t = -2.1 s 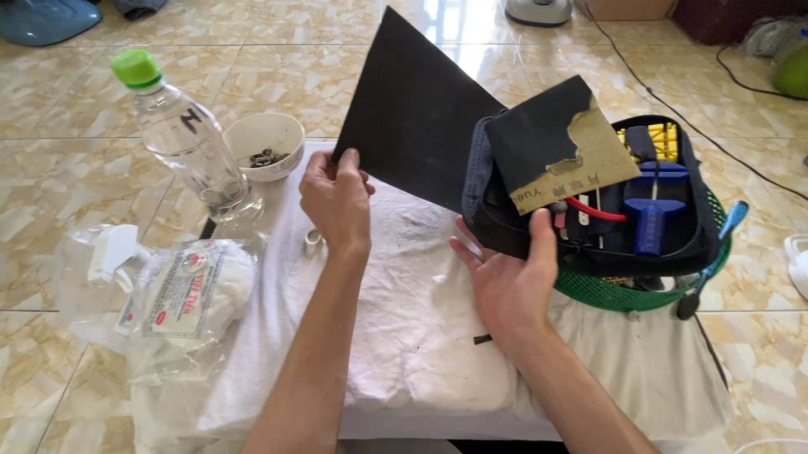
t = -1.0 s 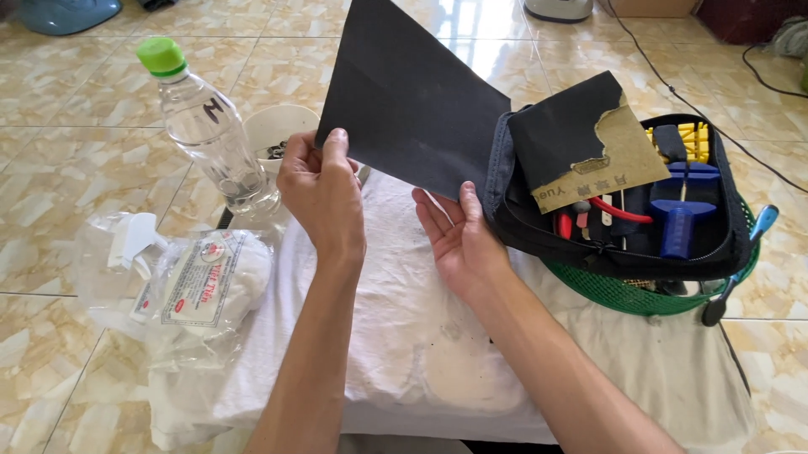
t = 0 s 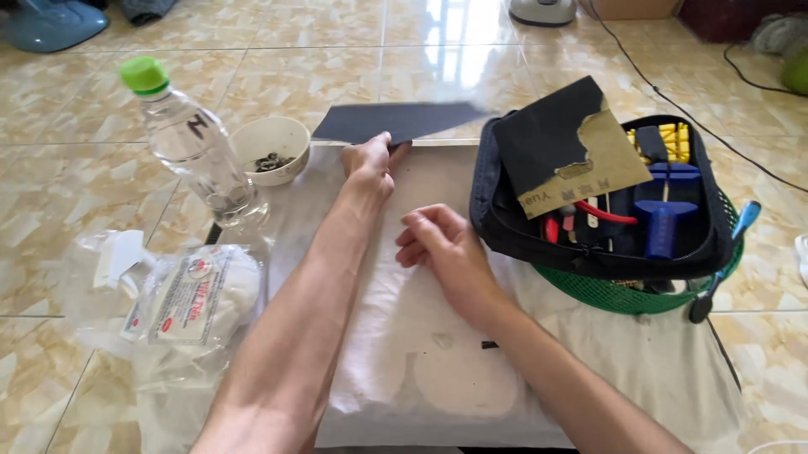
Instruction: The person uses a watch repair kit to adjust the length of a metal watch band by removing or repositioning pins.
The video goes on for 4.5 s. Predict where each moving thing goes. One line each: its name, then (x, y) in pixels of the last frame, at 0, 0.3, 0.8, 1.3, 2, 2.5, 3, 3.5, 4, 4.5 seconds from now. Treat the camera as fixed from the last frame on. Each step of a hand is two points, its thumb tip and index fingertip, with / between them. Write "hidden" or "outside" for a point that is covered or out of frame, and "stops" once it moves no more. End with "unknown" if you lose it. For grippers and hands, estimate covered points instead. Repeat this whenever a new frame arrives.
large black sandpaper sheet: (394, 121) (421, 138) hidden hidden hidden hidden hidden hidden hidden hidden
torn black and tan sandpaper piece: (569, 146) (569, 146) (569, 146) (569, 146) (570, 170) (567, 169) (516, 159) (379, 132) (377, 148) (398, 104)
black zippered watch tool case: (601, 202) (601, 202) (601, 202) (601, 202) (601, 202) (608, 200) (588, 199) (446, 154) (424, 204) (421, 200)
left hand: (386, 127)/(375, 141) (402, 123)/(392, 137) (397, 124)/(394, 136) (505, 141)/(474, 167) (560, 170)/(489, 137) (558, 165)/(486, 156) (508, 149)/(476, 149) (379, 122)/(344, 127) (371, 132)/(342, 125) (385, 80)/(351, 83)
right hand: (414, 218)/(407, 219) (404, 226)/(394, 229) (403, 227)/(391, 233) (434, 221)/(428, 233) (434, 225)/(427, 213) (431, 223)/(429, 208) (435, 227)/(442, 207) (466, 220)/(455, 195) (461, 190)/(468, 199) (426, 220)/(397, 250)

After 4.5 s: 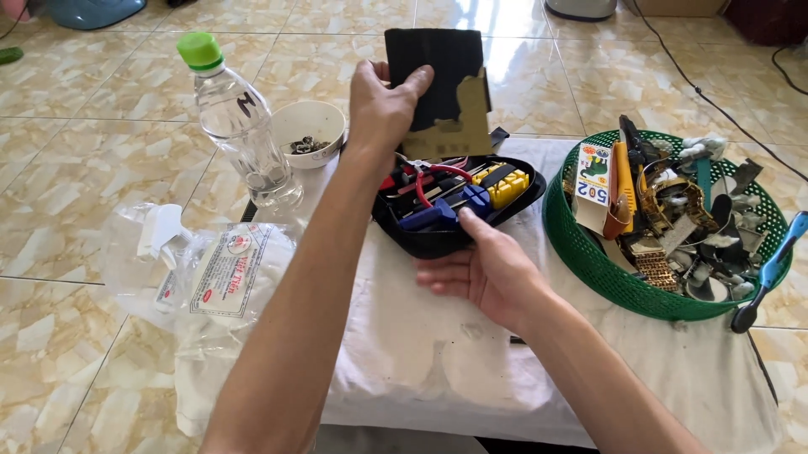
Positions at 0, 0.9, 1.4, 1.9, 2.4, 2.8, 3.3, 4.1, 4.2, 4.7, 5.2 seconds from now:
torn black and tan sandpaper piece: (438, 92) (516, 122) (520, 126) (519, 124) (537, 120) (510, 107) (501, 113) (416, 99) (418, 107) (378, 109) (380, 115)
black zippered watch tool case: (452, 192) (425, 175) (425, 175) (425, 175) (425, 175) (425, 175) (425, 175) (454, 190) (456, 193) (454, 171) (438, 165)
left hand: (428, 66)/(391, 69) (503, 111)/(476, 106) (501, 117)/(486, 112) (508, 118)/(490, 115) (524, 112)/(505, 115) (501, 107)/(481, 115) (517, 124)/(499, 130) (399, 113)/(393, 120) (406, 118)/(396, 122) (375, 132)/(368, 135) (376, 136)/(367, 139)
right hand: (460, 211)/(427, 240) (583, 219)/(540, 216) (579, 219)/(566, 209) (585, 204)/(573, 189) (581, 207)/(565, 191) (574, 213)/(556, 201) (539, 146)/(519, 160) (507, 183)/(566, 169) (508, 187)/(568, 167) (483, 198)/(519, 201) (477, 183)/(504, 183)

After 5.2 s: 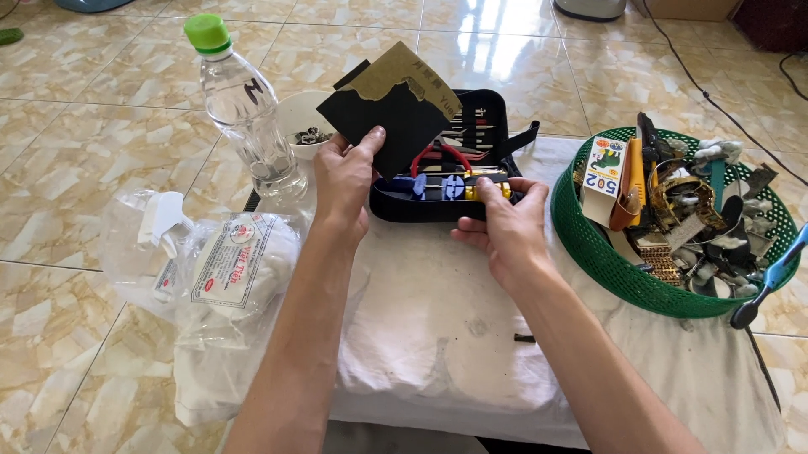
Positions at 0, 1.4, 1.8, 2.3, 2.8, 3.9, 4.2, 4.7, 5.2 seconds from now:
torn black and tan sandpaper piece: (389, 107) (528, 167) (538, 154) (554, 155) stops
black zippered watch tool case: (444, 160) (429, 148) (429, 148) (429, 148) (429, 148) (432, 151) (429, 155) (435, 150) (435, 150)
blue and black toothbrush: (779, 270) (779, 270) (779, 270) (779, 270) (779, 270) (779, 270) (781, 270) (556, 222) (485, 217)
left hand: (385, 128)/(375, 131) (521, 194)/(501, 155) (537, 184)/(509, 151) (554, 203)/(532, 158) (558, 212)/(559, 196) (531, 243)/(514, 194) (521, 266)/(510, 221) (557, 243)/(575, 180) (486, 189)/(502, 187)
right hand: (484, 179)/(511, 180) (589, 203)/(602, 201) (592, 203)/(605, 199) (586, 206)/(601, 201) (571, 218)/(582, 210) (627, 278)/(641, 262) (634, 272)/(673, 258) (488, 286)/(507, 263) (521, 235)/(510, 213)

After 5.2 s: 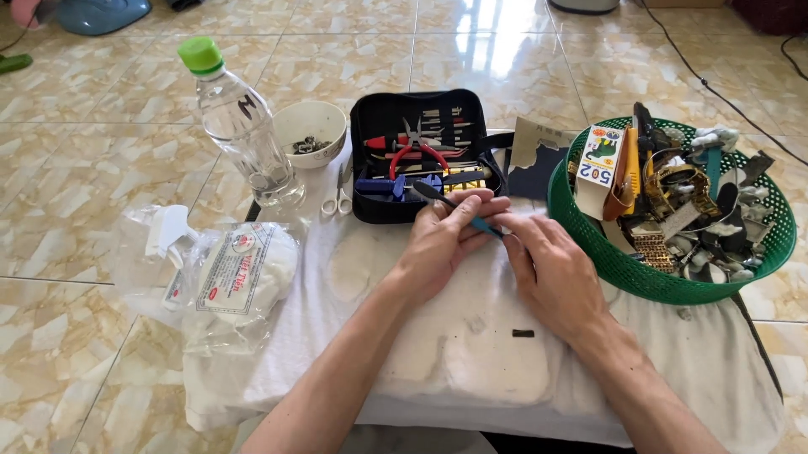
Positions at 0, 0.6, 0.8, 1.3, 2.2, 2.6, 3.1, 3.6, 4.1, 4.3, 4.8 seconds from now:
blue and black toothbrush: (475, 221) (538, 228) (545, 232) (532, 244) (515, 262) (522, 232) (439, 285) (470, 231) (504, 310) (506, 313) (537, 289)
left hand: (474, 194)/(491, 190) (420, 245)/(416, 173) (418, 215)/(418, 188) (416, 181)/(410, 169) (422, 187)/(407, 179) (419, 194)/(411, 183) (420, 198)/(414, 183) (418, 202)/(416, 183) (424, 207)/(416, 189) (424, 207)/(414, 190) (418, 227)/(413, 211)
right hand: (509, 237)/(498, 216) (548, 251)/(546, 224) (552, 260)/(549, 234) (542, 275)/(532, 254) (532, 297)/(529, 269) (530, 257)/(527, 235) (472, 303)/(452, 294) (487, 261)/(484, 253) (534, 340)/(518, 315) (528, 343)/(511, 333) (554, 324)/(549, 294)

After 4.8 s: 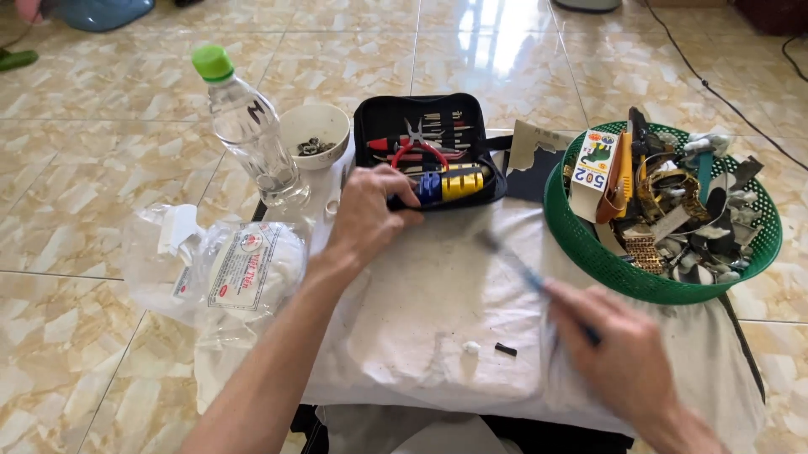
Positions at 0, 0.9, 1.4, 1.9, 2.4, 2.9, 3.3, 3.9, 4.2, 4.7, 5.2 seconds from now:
blue and black toothbrush: (535, 282) (447, 313) (510, 238) (513, 243) (543, 264) (539, 266) (535, 267) (532, 271) (554, 258) (432, 364) (414, 286)
small black strip: (505, 349) (505, 349) (505, 349) (505, 349) (505, 349) (479, 355) hidden hidden hidden hidden hidden
small white cotton wad: (471, 348) (471, 348) (471, 348) (471, 348) (463, 324) (455, 301) (449, 283) hidden hidden hidden hidden
left hand: (420, 221)/(416, 205) (416, 216)/(414, 201) (420, 234)/(420, 229) (432, 230)/(427, 181) (506, 405)/(514, 372) (479, 380)/(472, 369) (473, 304)/(475, 307) (609, 225)/(603, 209) (478, 215)/(473, 150) (444, 225)/(439, 165) (441, 235)/(440, 170)
right hand: (551, 315)/(548, 286) (474, 325)/(457, 314) (526, 262)/(522, 241) (533, 270)/(526, 247) (561, 292)/(557, 274) (557, 292)/(551, 275) (548, 293)/(544, 272) (549, 293)/(542, 270) (568, 284)/(565, 258) (471, 381)/(445, 367) (442, 299)/(429, 289)

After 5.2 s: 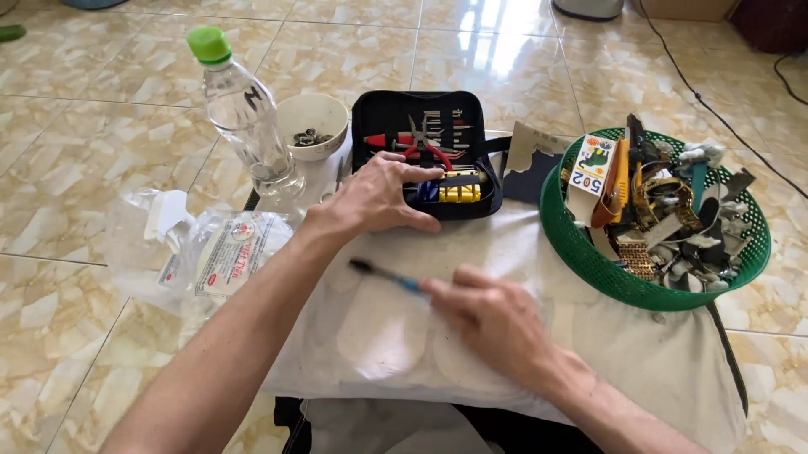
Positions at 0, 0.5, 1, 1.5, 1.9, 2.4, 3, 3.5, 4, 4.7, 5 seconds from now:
blue and black toothbrush: (409, 284) (405, 289) (455, 356) (499, 348) (554, 285) (518, 355) (534, 275) (479, 354) (537, 392) (416, 315) (417, 279)
left hand: (437, 233)/(440, 168) (435, 232)/(433, 174) (437, 236)/(440, 170) (436, 239)/(437, 171) (426, 239)/(438, 177) (422, 232)/(437, 172) (427, 221)/(435, 165) (427, 219)/(435, 165) (428, 227)/(436, 169) (429, 235)/(437, 177) (420, 231)/(439, 177)
right hand: (437, 297)/(423, 287) (437, 308)/(417, 288) (484, 356)/(457, 344) (535, 358)/(509, 352) (579, 315)/(571, 286) (552, 385)/(533, 360) (542, 304)/(543, 279) (508, 381)/(489, 354) (564, 415)/(545, 395) (443, 332)/(434, 320) (439, 297)/(433, 281)

